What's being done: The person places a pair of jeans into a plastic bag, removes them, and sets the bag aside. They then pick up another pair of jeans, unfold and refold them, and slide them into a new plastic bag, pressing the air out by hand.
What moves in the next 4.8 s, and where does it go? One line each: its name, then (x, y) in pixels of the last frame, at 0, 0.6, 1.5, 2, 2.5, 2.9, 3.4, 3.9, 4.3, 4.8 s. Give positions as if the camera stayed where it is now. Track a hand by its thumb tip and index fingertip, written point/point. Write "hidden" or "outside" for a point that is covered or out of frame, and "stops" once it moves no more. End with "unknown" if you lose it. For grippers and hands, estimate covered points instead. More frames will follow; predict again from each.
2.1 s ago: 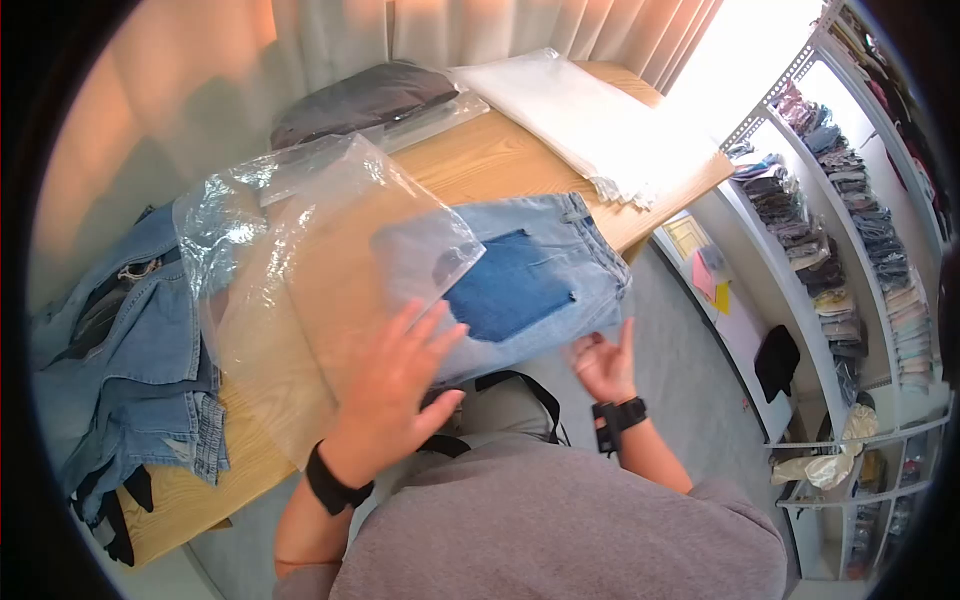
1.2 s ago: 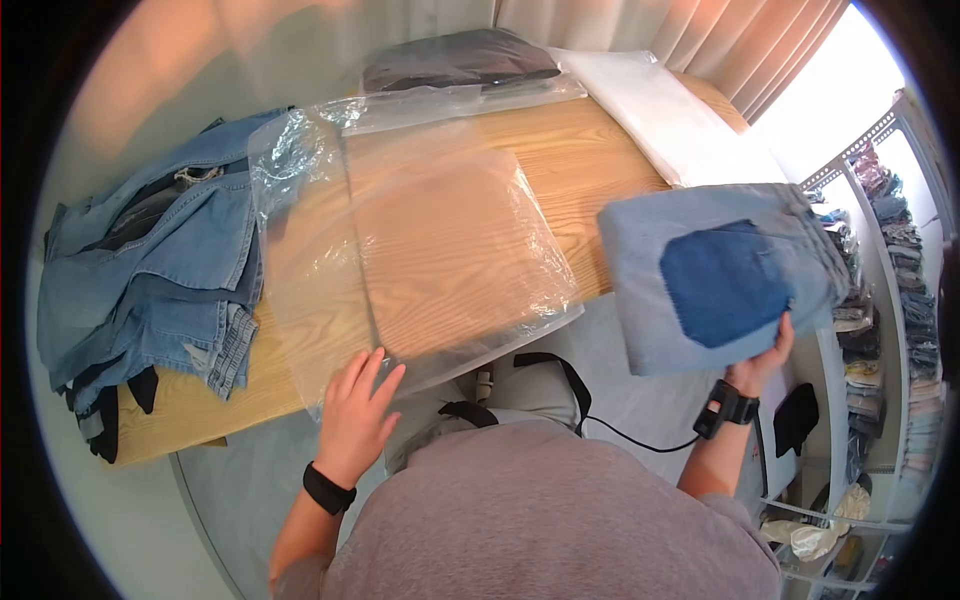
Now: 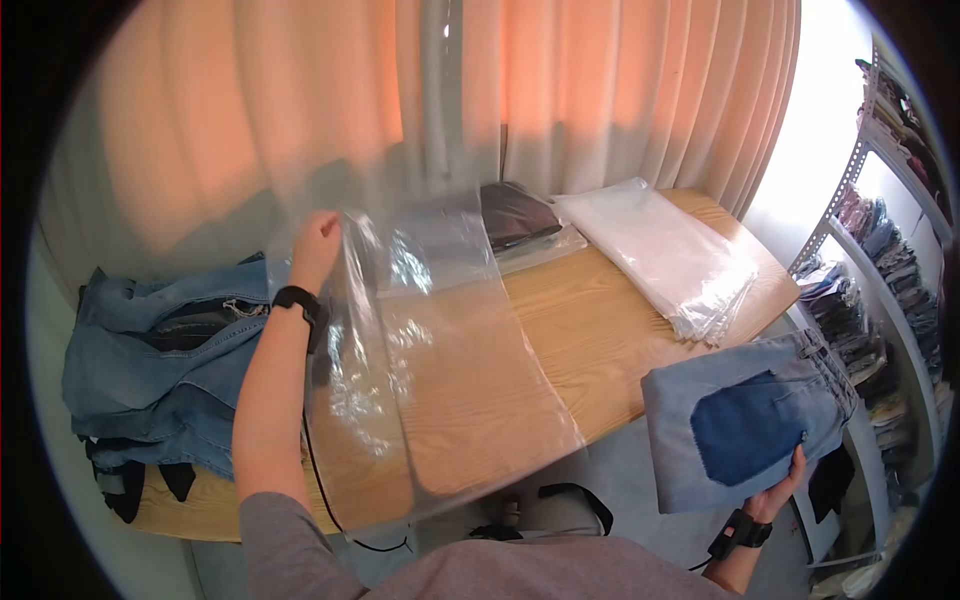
folded light blue jeans with dark pocket patch: (744, 423) (731, 415) (714, 440) (715, 441) (713, 441) (704, 433) (692, 424) (667, 420) stops
clear plastic zip bag: (427, 352) (418, 343) (397, 367) (397, 361) (401, 355) (401, 359) (406, 378) stops
left hand: (337, 231)/(340, 222) (334, 241)/(328, 220) (399, 505)/(391, 492) (406, 490)/(399, 482) (405, 483)/(398, 482) (414, 488)/(405, 488) (418, 503)/(409, 496) (394, 525)/(387, 516) (396, 520)/(389, 517) (401, 521)/(394, 520)

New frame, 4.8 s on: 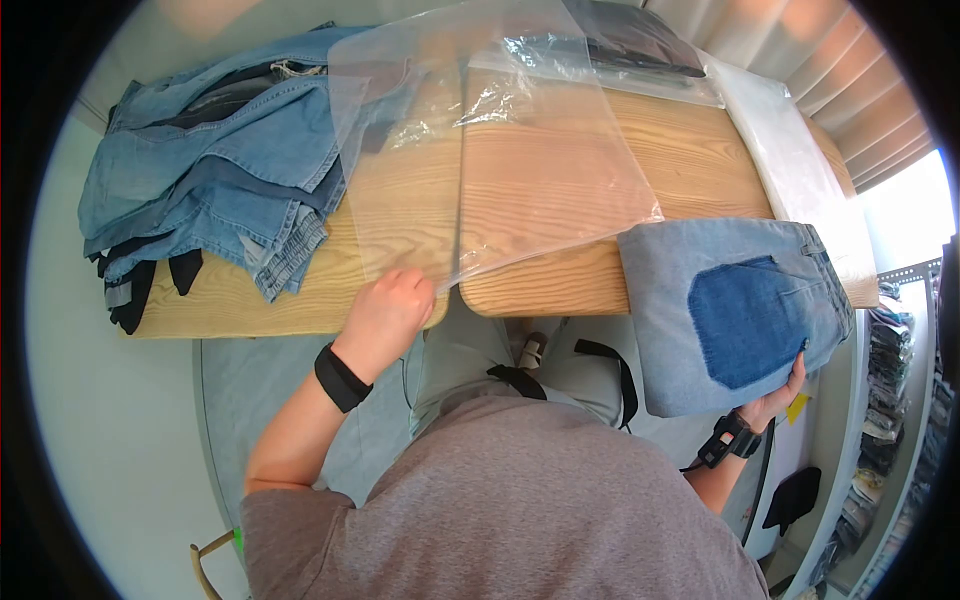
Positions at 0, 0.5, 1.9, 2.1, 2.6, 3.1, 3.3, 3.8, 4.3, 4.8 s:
folded light blue jeans with dark pocket patch: (735, 312) (740, 314) (573, 290) (558, 279) (530, 287) (569, 227) (573, 248) (576, 241) (563, 262) (559, 242)
clear plastic zip bag: (486, 141) (488, 135) (463, 99) (478, 89) (481, 107) (492, 108) (512, 112) (521, 123) stops
left hand: (426, 302)/(419, 299) (421, 288)/(437, 274) (443, 199)/(476, 161) (435, 165)/(467, 130) (381, 237)/(445, 188) (384, 296)/(419, 254) (400, 271)/(402, 242) (429, 284)/(419, 269) (422, 287)/(430, 281) (420, 288)/(415, 274)
right hand: (798, 357)/(786, 329) (803, 362)/(794, 333) (644, 265)/(629, 250) (621, 279)/(612, 239) (577, 251)/(557, 234) (665, 193)/(635, 186) (673, 211)/(649, 203) (682, 221)/(660, 208) (660, 239)/(642, 224) (623, 258)/(615, 243)

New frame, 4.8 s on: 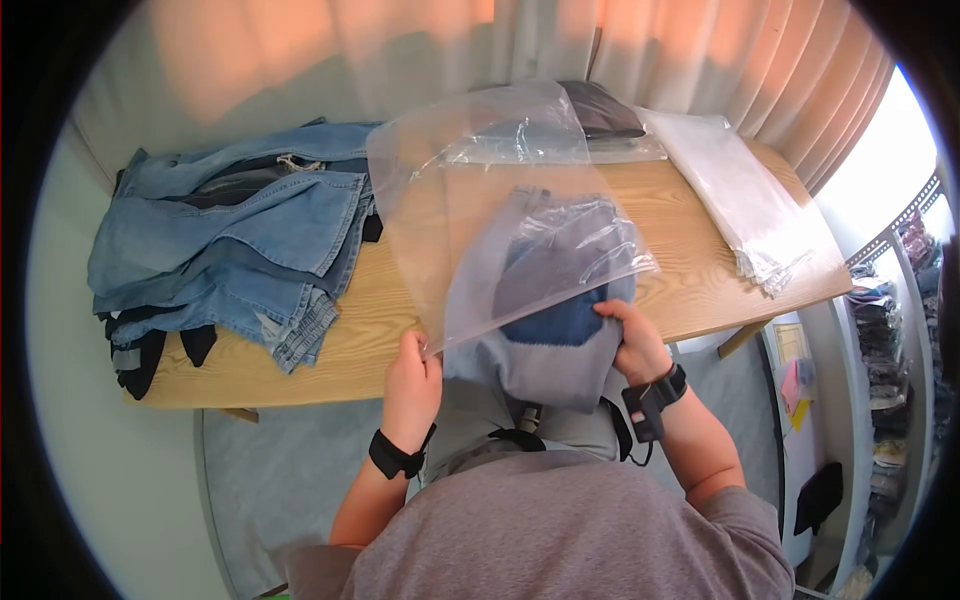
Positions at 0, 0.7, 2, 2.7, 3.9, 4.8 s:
folded light blue jeans with dark pocket patch: (540, 297) (550, 262) (576, 273) (548, 230) (552, 224) (570, 220)
clear plastic zip bag: (502, 210) (532, 234) (582, 317) (557, 301) (560, 330) (576, 198)
left hand: (430, 353)/(424, 341) (498, 381)/(492, 367) (498, 465)/(489, 467) (474, 471)/(462, 472) (428, 460)/(416, 452) (355, 157)/(367, 174)
right hand: (597, 306)/(588, 295) (589, 293)/(591, 278) (599, 290)/(583, 287) (558, 241)/(546, 257) (669, 457)/(657, 442) (773, 208)/(763, 210)

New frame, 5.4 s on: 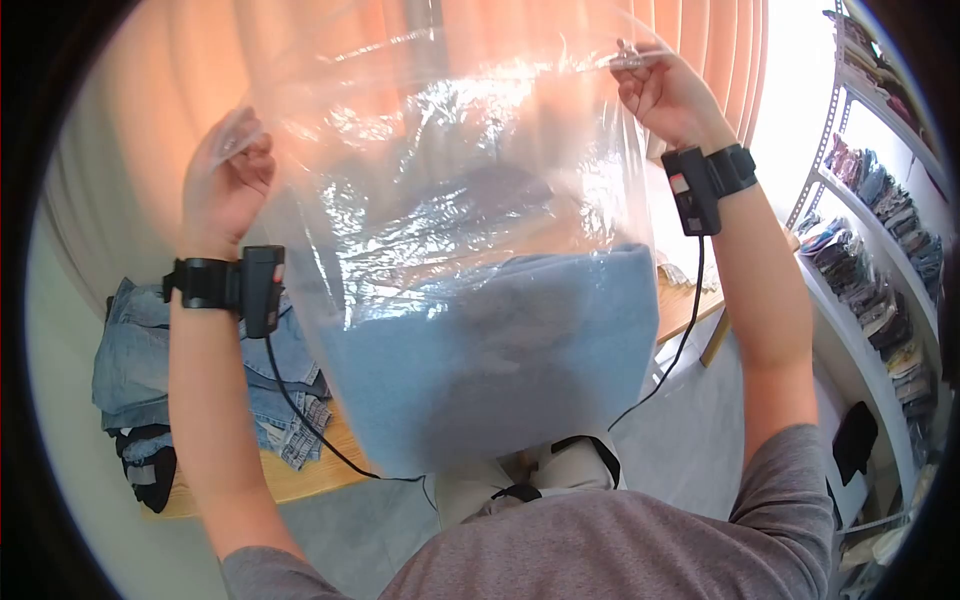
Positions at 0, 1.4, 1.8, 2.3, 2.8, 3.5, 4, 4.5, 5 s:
folded light blue jeans with dark pocket patch: (487, 352) (499, 311) (502, 339) (499, 329) (502, 346) (503, 346) (508, 356) stops
clear plastic zip bag: (468, 255) (516, 391) (510, 370) (500, 358) (501, 340) (499, 339) (505, 348) (503, 342) (497, 341)
left hand: (224, 116)/(243, 109) (420, 428)/(439, 394) (412, 400)/(427, 406) (395, 367)/(397, 339) (371, 345)/(394, 363) (404, 406)/(407, 408) (398, 400)/(393, 398) (485, 399)/(480, 350) (470, 396)/(479, 356)
right hand: (637, 46)/(626, 41) (608, 367)/(594, 349) (623, 341)/(612, 345) (625, 327)/(613, 318) (626, 297)/(614, 312) (638, 328)/(630, 337) (632, 331)/(629, 343) (542, 374)/(533, 343) (550, 361)/(530, 335)

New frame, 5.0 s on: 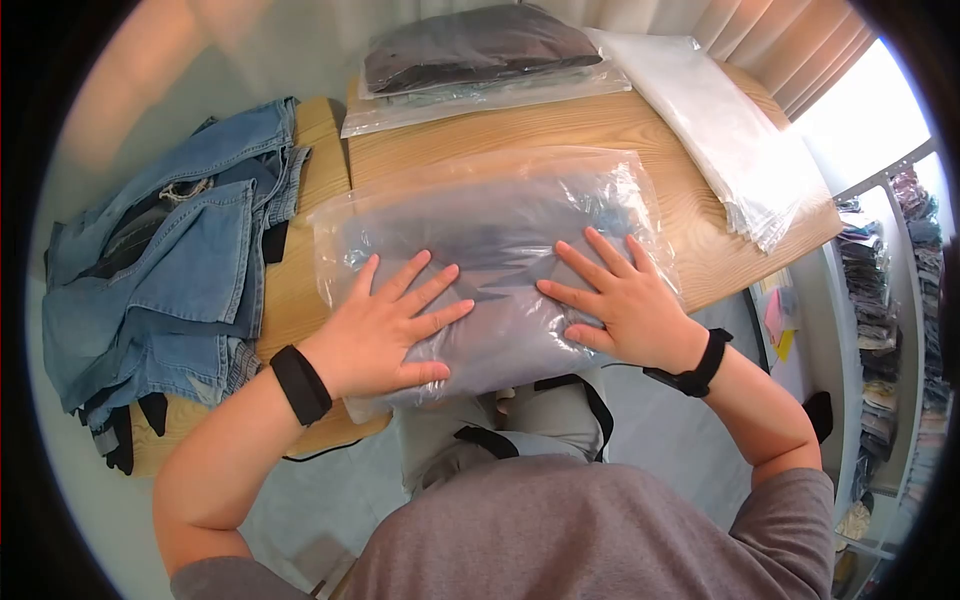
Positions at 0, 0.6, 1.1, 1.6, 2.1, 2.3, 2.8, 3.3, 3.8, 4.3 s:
folded light blue jeans with dark pocket patch: (495, 282) (501, 294) (496, 278) (499, 275) (502, 272) (496, 267) (490, 267) (500, 263) stops
clear plastic zip bag: (492, 273) (497, 268) (486, 269) (496, 269) (505, 270) (504, 263) (485, 263) (480, 278) (499, 258) (530, 259)
left hand: (445, 378)/(463, 306) (447, 364)/(466, 300) (450, 351)/(487, 271) unknown
right hand: (572, 333)/(548, 284) (572, 324)/(549, 279) (569, 328)/(525, 274) unknown

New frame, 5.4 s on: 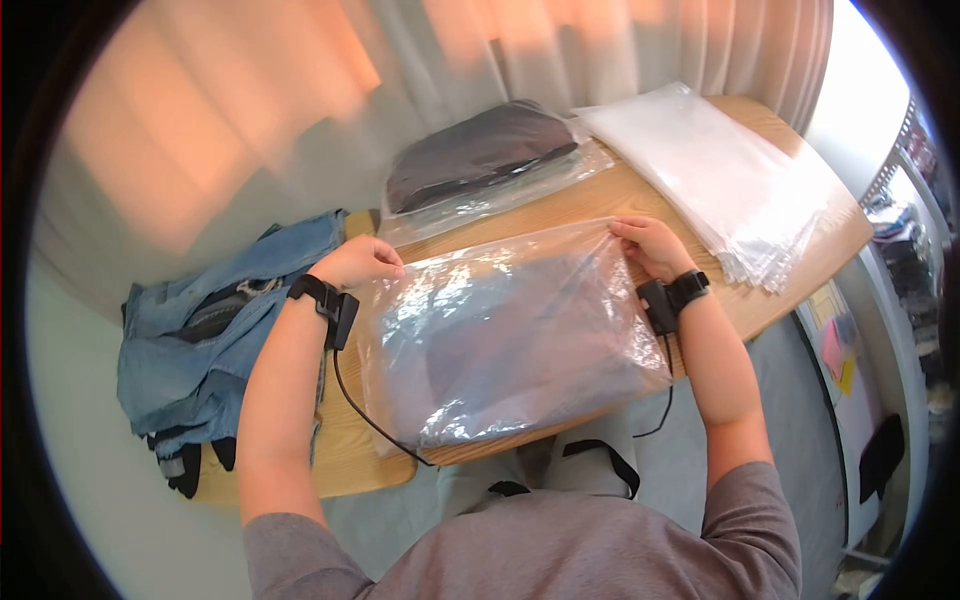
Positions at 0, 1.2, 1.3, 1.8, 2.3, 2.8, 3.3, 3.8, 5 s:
folded light blue jeans with dark pocket patch: (510, 345) (520, 344) (518, 344) (517, 344) (521, 339) (510, 364) (511, 350) (527, 329) (509, 327)
clear plastic zip bag: (510, 336) (490, 345) (489, 345) (479, 354) (488, 353) (481, 378) (469, 379) (504, 351) (462, 349)
left hand: (403, 276)/(400, 275) (435, 428)/(444, 385) (435, 427)/(445, 384) (403, 455)/(400, 394) (400, 433)/(398, 385) (372, 444)/(372, 402) (339, 426)/(344, 399) (387, 367)/(399, 375) (339, 369)/(350, 336)
right hand: (614, 225)/(607, 227) (518, 414)/(516, 366) (512, 404)/(517, 357) (598, 402)/(590, 357) (613, 413)/(606, 343) (620, 407)/(613, 368) (649, 363)/(647, 331) (630, 320)/(633, 328) (648, 295)/(630, 277)

